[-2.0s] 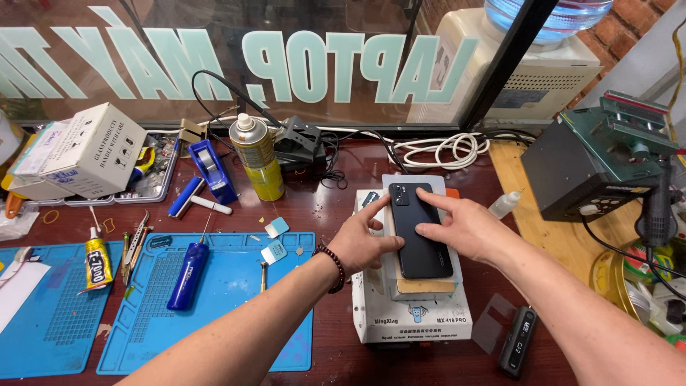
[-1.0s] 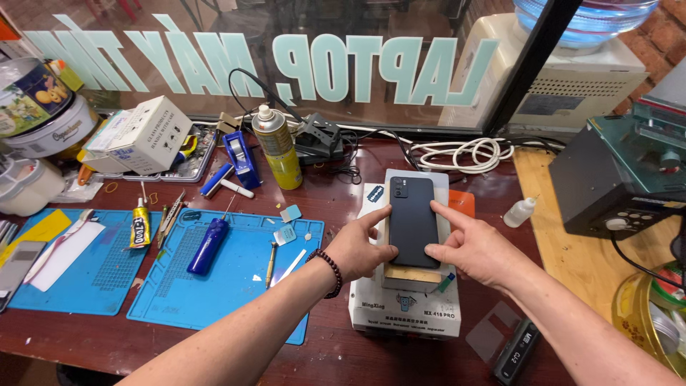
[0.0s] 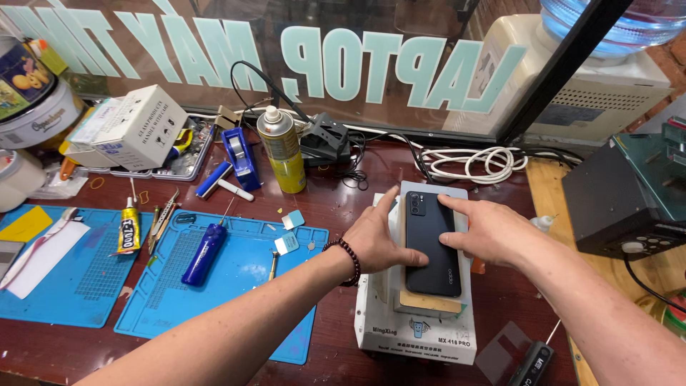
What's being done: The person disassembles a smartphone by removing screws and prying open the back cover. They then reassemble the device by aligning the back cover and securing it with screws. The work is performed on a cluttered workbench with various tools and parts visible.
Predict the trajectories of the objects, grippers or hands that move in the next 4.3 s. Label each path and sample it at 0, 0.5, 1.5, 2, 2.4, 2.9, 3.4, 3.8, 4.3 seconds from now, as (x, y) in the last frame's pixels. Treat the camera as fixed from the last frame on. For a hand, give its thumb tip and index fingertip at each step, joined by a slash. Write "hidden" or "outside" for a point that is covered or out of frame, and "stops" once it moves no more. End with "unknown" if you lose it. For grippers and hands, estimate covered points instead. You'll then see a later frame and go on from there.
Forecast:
left hand: (422, 266)/(392, 186) (406, 206)/(411, 197) (413, 207)/(417, 202) (408, 204)/(413, 200) (407, 203)/(411, 195) (403, 202)/(408, 195) (404, 217)/(403, 189) (402, 254)/(385, 205) (401, 275)/(387, 219)
right hand: (446, 242)/(442, 197) (445, 244)/(445, 196) (446, 246)/(460, 198) (444, 242)/(457, 210) (438, 240)/(451, 203) (437, 240)/(446, 198) (435, 255)/(448, 208) (433, 271)/(448, 219) (433, 278)/(445, 223)

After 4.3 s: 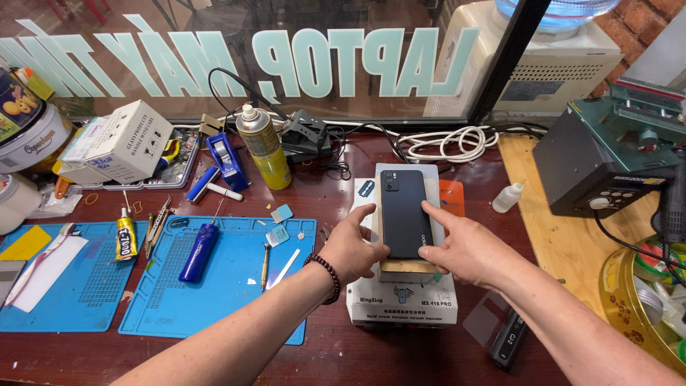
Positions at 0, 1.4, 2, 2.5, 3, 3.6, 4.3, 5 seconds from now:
dark blue OPPO smartphone: (406, 213) (406, 213) (411, 219) (425, 212) (423, 178) (462, 196) (412, 178) (380, 147)
translucent silicone sheet: (408, 213) (408, 213) (408, 213) (402, 212) (398, 189) (416, 206) (404, 233) (404, 233)
left hand: (389, 253)/(372, 205) (395, 201)/(384, 178) (366, 192)/(370, 177) (405, 209)/(413, 200) (411, 174)/(420, 161) (409, 227)/(403, 218) (426, 186)/(424, 160) (402, 119)/(405, 133)
right hand: (420, 254)/(427, 201) (403, 220)/(435, 178) (386, 207)/(407, 175) (415, 189)/(438, 169) (429, 155)/(446, 139) (476, 167)/(471, 165) (426, 143)/(435, 136) (445, 96)/(427, 90)

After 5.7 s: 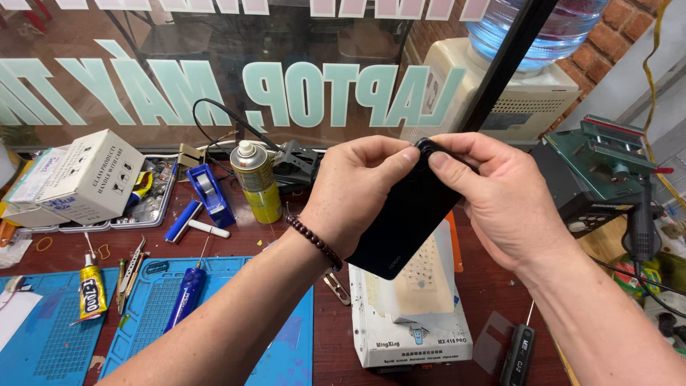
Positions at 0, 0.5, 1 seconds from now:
left hand: (413, 153)/(420, 159) (402, 148)/(411, 154) (386, 143)/(397, 153)

